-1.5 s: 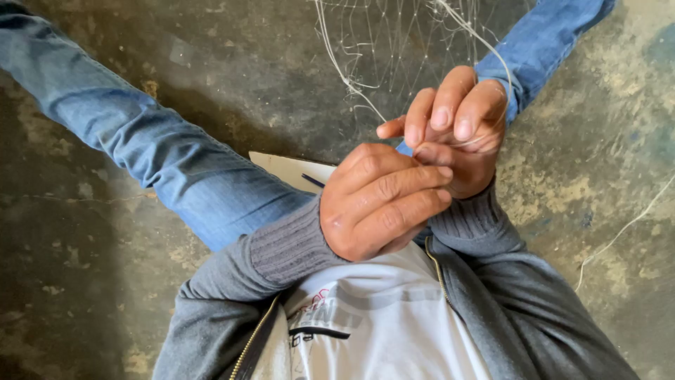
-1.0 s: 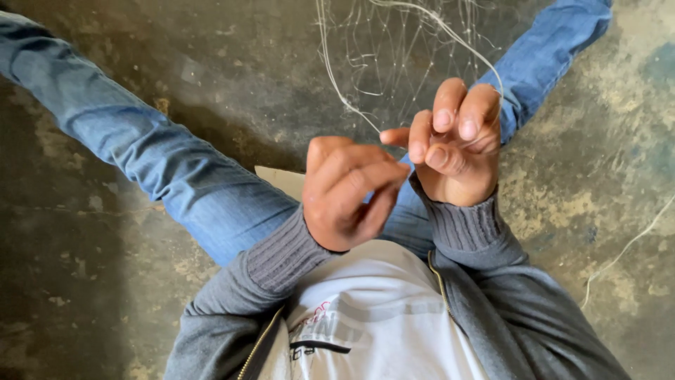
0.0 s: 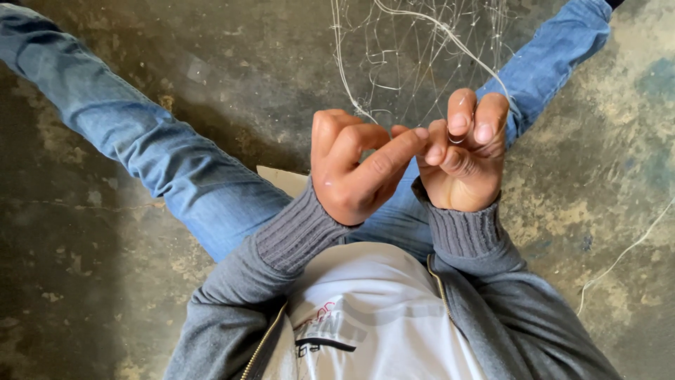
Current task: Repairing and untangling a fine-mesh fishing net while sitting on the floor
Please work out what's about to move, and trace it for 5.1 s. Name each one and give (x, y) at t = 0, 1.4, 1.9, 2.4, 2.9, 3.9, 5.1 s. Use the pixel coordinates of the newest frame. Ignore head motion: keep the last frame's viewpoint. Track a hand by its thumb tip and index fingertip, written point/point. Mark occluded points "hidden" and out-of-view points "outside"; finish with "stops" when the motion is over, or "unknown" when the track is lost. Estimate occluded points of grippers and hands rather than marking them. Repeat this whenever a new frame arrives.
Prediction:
fine-mesh fishing net with white edge cord: (420, 61) (419, 71) (430, 68) (433, 72) (433, 73) (432, 76) (441, 61)
left hand: (405, 133)/(422, 132) (408, 134)/(411, 132) (413, 136)/(415, 137) (405, 156)/(424, 136) (405, 132)/(399, 146) (407, 162)/(404, 162) (402, 130)/(397, 130)
right hand: (444, 157)/(481, 141) (423, 146)/(469, 142) (428, 143)/(473, 146) (432, 137)/(478, 145) (420, 142)/(458, 157) (480, 150)/(491, 139) (534, 147)/(523, 130)

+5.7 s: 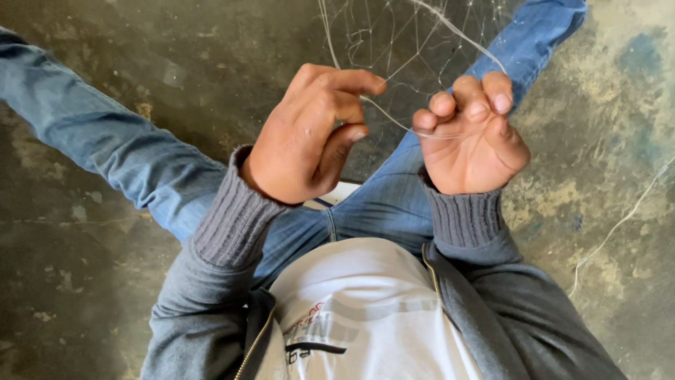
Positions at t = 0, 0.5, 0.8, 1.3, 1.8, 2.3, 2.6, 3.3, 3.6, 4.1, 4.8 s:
fine-mesh fishing net with white edge cord: (413, 53) (414, 60) (416, 58) (417, 50) (419, 51) (418, 59) (421, 61) (409, 56) (408, 62) stops
left hand: (355, 124)/(352, 129) (357, 108)/(361, 115) (372, 117)/(377, 121) (386, 130)/(384, 127) (391, 175)/(387, 166) (413, 195)/(410, 187) (370, 160)/(371, 162) (413, 132)/(426, 135) (393, 163)/(405, 165) (384, 162)/(396, 164) (376, 188)/(399, 186)
right hand: (493, 124)/(501, 114) (485, 139)/(484, 125) (531, 132)/(505, 130) (546, 125)/(510, 129) (535, 135)/(499, 133) (528, 134)/(492, 130) (529, 133)/(490, 128) (510, 147)/(477, 138) (523, 139)/(484, 133) (514, 147)/(476, 138) (512, 149)/(478, 140)

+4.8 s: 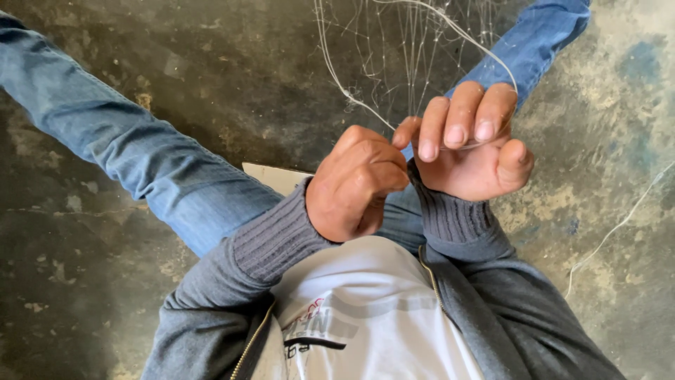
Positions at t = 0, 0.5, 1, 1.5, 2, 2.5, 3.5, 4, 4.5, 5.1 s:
fine-mesh fishing net with white edge cord: (411, 61) (418, 61) (434, 50) (436, 47) (424, 50) (432, 49) (418, 55) (419, 56) (411, 63) (404, 68)
left hand: (378, 183)/(401, 182) (375, 187)/(399, 184) (377, 174)/(396, 174) (401, 126)/(411, 130) (389, 123)/(397, 130) (384, 132)/(389, 140) (380, 132)/(392, 133) (407, 122)/(374, 139) (392, 149)/(369, 162) (395, 173)/(373, 183)
right hand: (517, 148)/(482, 139) (526, 144)/(493, 141) (532, 147)/(502, 141) (539, 152)/(507, 146) (543, 131)/(508, 137) (562, 148)/(520, 150) (530, 149)/(488, 145) (526, 141)/(486, 138) (527, 134)/(487, 139) (522, 136)/(484, 142)

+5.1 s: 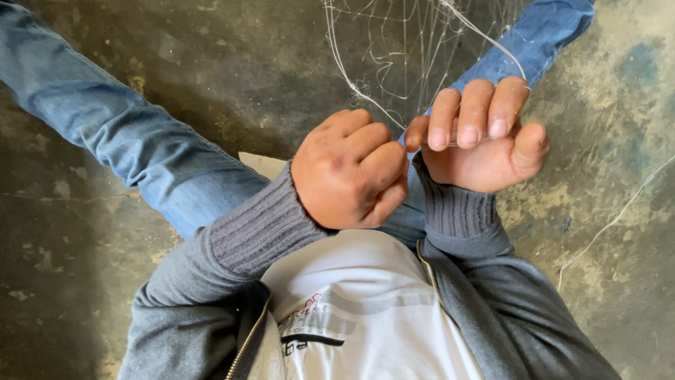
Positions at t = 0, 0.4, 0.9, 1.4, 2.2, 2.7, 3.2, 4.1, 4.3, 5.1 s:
fine-mesh fishing net with white edge cord: (417, 55) (415, 57) (418, 56) (427, 49) (413, 42) (412, 47) (412, 48) (417, 40) (408, 43) (398, 37)
left hand: (403, 164)/(379, 174) (413, 155)/(382, 162) (407, 158)/(409, 150) (441, 149)/(450, 122) (402, 82)/(404, 84) (376, 94)/(376, 106) (392, 94)/(396, 105) (380, 90)/(378, 103) (391, 94)/(390, 112) (392, 100)/(397, 113)
right hand: (535, 130)/(495, 135) (535, 125)/(498, 130) (473, 141)/(486, 127) (451, 113)/(486, 118) (432, 88)/(462, 89) (433, 90)/(465, 92) (427, 101)/(463, 103) (431, 100)/(461, 103) (426, 106)/(458, 108) (409, 107)/(440, 108)

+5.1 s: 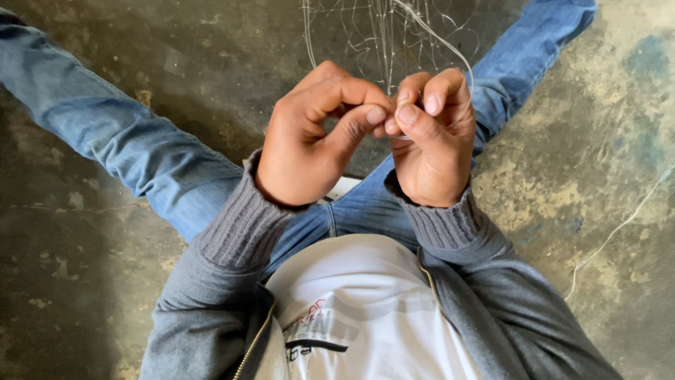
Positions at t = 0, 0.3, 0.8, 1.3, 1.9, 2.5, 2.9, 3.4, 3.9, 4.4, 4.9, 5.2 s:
left hand: (381, 106)/(388, 118) (382, 112)/(385, 121) (375, 116)/(379, 123) (368, 104)/(373, 112) (371, 96)/(377, 101) (384, 106)/(376, 114) (389, 114)/(371, 124) (388, 117)/(383, 121) (361, 106)/(368, 118) (337, 110)/(344, 123) (355, 101)/(359, 105) (363, 104)/(376, 113)
right hand: (402, 111)/(433, 111) (400, 116)/(434, 114) (398, 114)/(433, 110) (393, 115)/(432, 116) (396, 96)/(421, 120) (394, 102)/(424, 115) (399, 104)/(428, 123) (403, 102)/(433, 128) (402, 106)/(435, 130) (404, 113)/(438, 127) (401, 117)/(434, 122) (403, 112)/(433, 112)

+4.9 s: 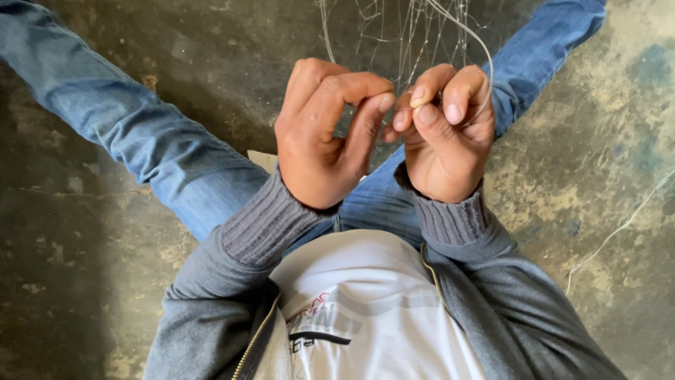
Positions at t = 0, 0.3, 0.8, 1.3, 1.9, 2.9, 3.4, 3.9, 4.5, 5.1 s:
fine-mesh fishing net with white edge cord: (407, 42) (408, 40) (407, 36) (408, 37) (403, 35) (397, 35) (395, 36) (395, 32) (410, 41) (396, 41)
left hand: (379, 89)/(382, 93) (388, 92)/(398, 102) (396, 95)/(400, 104) (411, 118)/(400, 116) (394, 105)/(405, 112) (393, 101)/(404, 101) (392, 103)/(401, 95) (378, 92)/(403, 74) (370, 95)/(374, 91) (357, 97)/(359, 92)
right hand: (420, 109)/(452, 116) (422, 105)/(451, 106) (419, 96)/(450, 100) (421, 97)/(453, 105) (425, 114)/(447, 109) (413, 111)/(421, 96) (421, 105)/(431, 100) (419, 114)/(431, 109) (448, 103)/(448, 88) (472, 99)/(476, 92)

